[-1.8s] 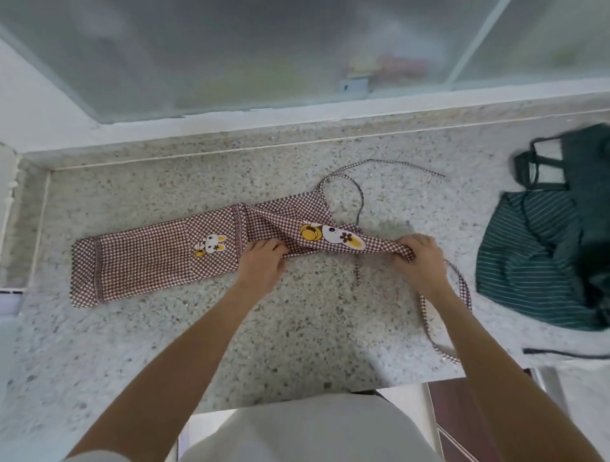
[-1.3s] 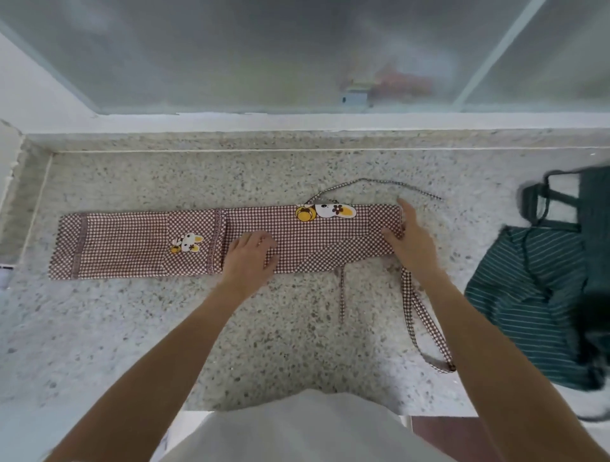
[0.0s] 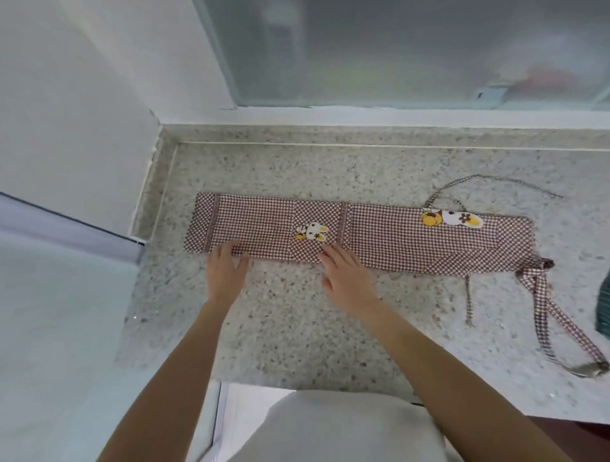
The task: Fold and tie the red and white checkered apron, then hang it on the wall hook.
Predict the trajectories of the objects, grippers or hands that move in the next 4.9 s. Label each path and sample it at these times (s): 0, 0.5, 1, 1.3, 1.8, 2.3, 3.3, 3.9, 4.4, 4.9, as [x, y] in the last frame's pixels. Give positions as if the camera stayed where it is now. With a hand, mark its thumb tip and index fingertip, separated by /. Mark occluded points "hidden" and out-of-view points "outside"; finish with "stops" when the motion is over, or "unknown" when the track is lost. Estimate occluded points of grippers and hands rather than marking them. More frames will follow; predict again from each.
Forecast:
red and white checkered apron: [357, 235] [350, 236] [368, 239] [409, 239] [413, 239] [420, 236] [436, 258] [433, 256] [426, 249] [425, 253]
left hand: [245, 254]/[235, 243] [212, 252]/[187, 238] [289, 213]/[278, 204] [389, 262]/[389, 249] [324, 270]/[291, 239] [346, 258]/[323, 226] [357, 277]/[375, 265] [369, 238]/[377, 226] [363, 286]/[365, 275] [371, 315]/[369, 311]
right hand: [323, 274]/[320, 250] [330, 288]/[338, 269] [342, 277]/[346, 256] [429, 272]/[429, 261] [387, 251]/[415, 243] [398, 236]/[413, 231] [536, 275]/[550, 268] [512, 257]/[523, 243] [456, 290]/[454, 272] [452, 295]/[452, 269]

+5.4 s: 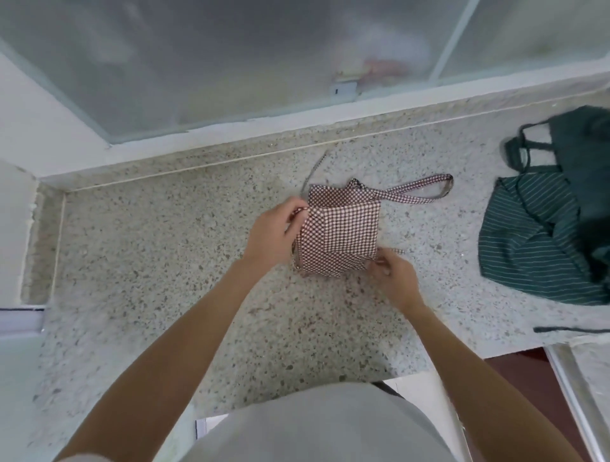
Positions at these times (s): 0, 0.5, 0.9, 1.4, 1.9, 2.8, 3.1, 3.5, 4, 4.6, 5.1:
red and white checkered apron: [339, 231] [344, 225] [341, 226] [340, 224] [340, 215] [337, 244] [334, 239] [314, 248] [313, 250] [320, 255] [315, 244]
left hand: [305, 210]/[305, 208] [325, 182]/[327, 182] [318, 186]/[317, 184] [314, 235]/[317, 228] [318, 254]/[315, 221] [275, 208]/[280, 198] [304, 232]/[307, 220] [308, 258]/[294, 236] [307, 263]/[301, 235] [306, 272]/[302, 256] [302, 242]/[295, 235]
right hand: [368, 263]/[368, 254] [372, 255]/[374, 255] [375, 246]/[377, 246] [369, 270]/[366, 246] [371, 229]/[368, 227] [371, 235]/[374, 236] [370, 246]/[372, 252] [350, 258]/[348, 253] [328, 256]/[328, 241] [337, 260]/[336, 248] [329, 249]/[336, 243]

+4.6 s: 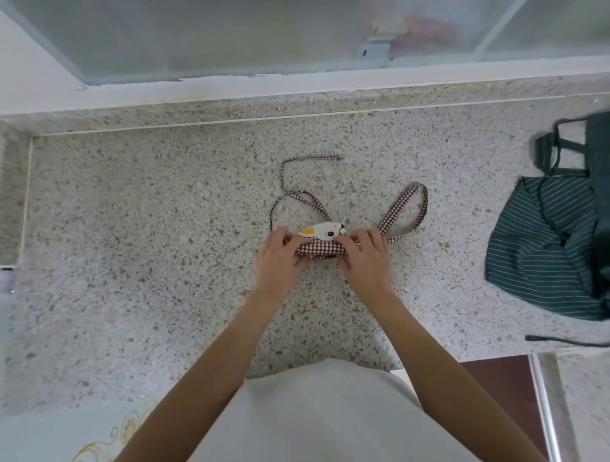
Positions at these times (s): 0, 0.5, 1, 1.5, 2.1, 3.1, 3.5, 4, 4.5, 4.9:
red and white checkered apron: [322, 243] [318, 232] [370, 211] [347, 267] [360, 216] [328, 262] [282, 191] [315, 174] [304, 171] [310, 174]
left hand: [305, 260]/[303, 242] [305, 229]/[298, 219] [322, 253]/[329, 257] [307, 262]/[310, 255] [305, 261]/[316, 252] [309, 228]/[308, 224] [258, 210]/[257, 203] [299, 181]/[300, 178] [303, 199]/[296, 196] [277, 195]/[269, 188]
right hand: [339, 251]/[340, 238] [333, 239]/[341, 233] [383, 224]/[383, 226] [369, 267]/[373, 259] [371, 236]/[376, 214] [342, 256]/[350, 245] [297, 195]/[298, 188] [327, 178]/[342, 162] [308, 184]/[305, 178] [320, 188]/[309, 185]

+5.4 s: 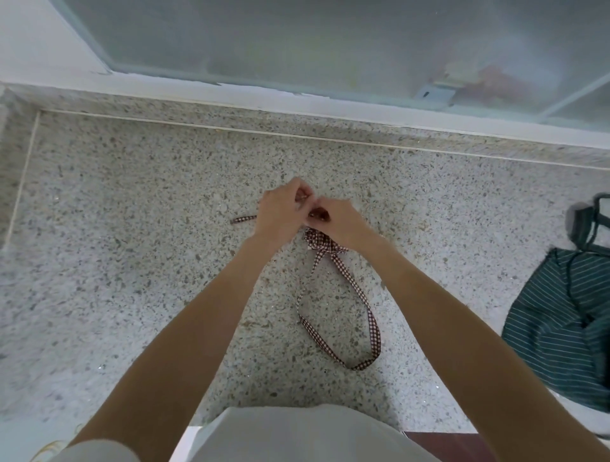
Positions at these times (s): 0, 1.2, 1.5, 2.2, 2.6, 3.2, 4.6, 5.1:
red and white checkered apron: [323, 233] [317, 226] [317, 226] [318, 222] [313, 222] [311, 226] [305, 224] [308, 222]
left hand: [313, 192]/[309, 191] [301, 209]/[302, 215] [304, 220]/[301, 222] [270, 215]/[261, 228] [291, 214]/[294, 214] [295, 214]/[294, 205] [303, 214]/[304, 212] [308, 217]/[310, 219]
right hand: [305, 217]/[308, 213] [313, 222]/[311, 218] [310, 221]/[311, 218] [330, 220]/[332, 209] [320, 205]/[316, 200] [301, 214]/[303, 212] [312, 217]/[312, 218] [307, 224]/[310, 218]

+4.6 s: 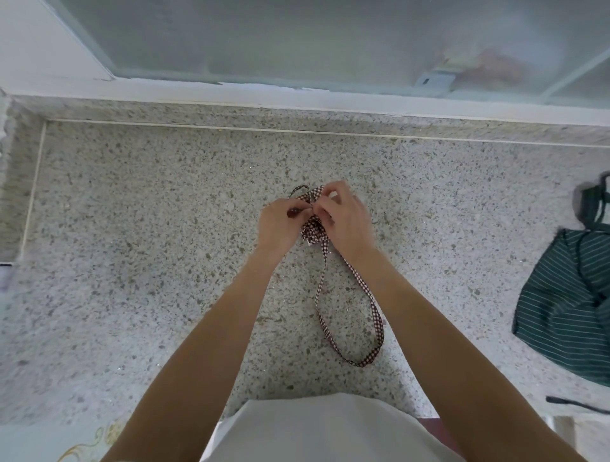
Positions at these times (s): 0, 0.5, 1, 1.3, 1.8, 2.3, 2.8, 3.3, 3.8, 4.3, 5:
red and white checkered apron: [313, 217] [315, 215] [314, 217] [316, 217] [317, 221] [320, 228] [322, 244] outside outside hidden hidden
left hand: [310, 208]/[310, 206] [315, 210]/[317, 212] [310, 213]/[309, 210] [310, 214]/[309, 210] [293, 218]/[294, 215] [306, 252]/[314, 238] [338, 364]/[339, 361] outside unknown
right hand: [318, 210]/[319, 212] [314, 217]/[317, 211] [321, 215]/[322, 215] [325, 223]/[328, 221] [343, 228]/[342, 226] [383, 285]/[368, 278] [392, 387]/[385, 363] outside unknown

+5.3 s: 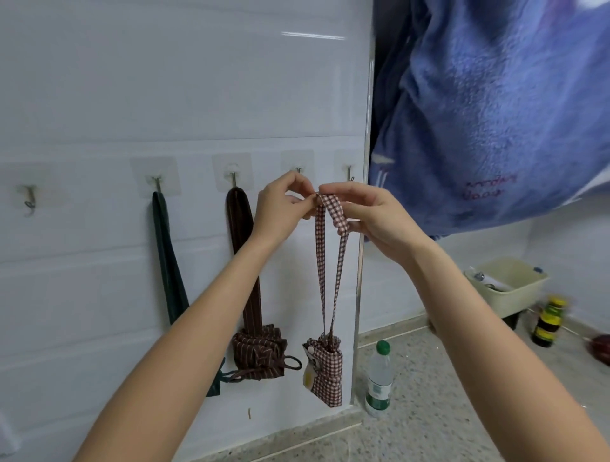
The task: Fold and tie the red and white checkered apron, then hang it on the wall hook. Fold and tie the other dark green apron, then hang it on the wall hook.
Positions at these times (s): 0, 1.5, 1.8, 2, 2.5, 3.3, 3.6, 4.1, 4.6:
red and white checkered apron: [324, 366] [311, 337] [318, 342] [316, 341] [320, 351] hidden hidden hidden hidden
left hand: [318, 194]/[312, 193] [303, 312]/[294, 296] [304, 326]/[296, 324] [303, 329]/[297, 325] [284, 437]/[287, 428] outside outside outside outside
right hand: [336, 208]/[320, 192] [310, 331]/[320, 301] [316, 323]/[317, 318] [315, 325]/[315, 320] [304, 410]/[299, 407] outside outside outside outside

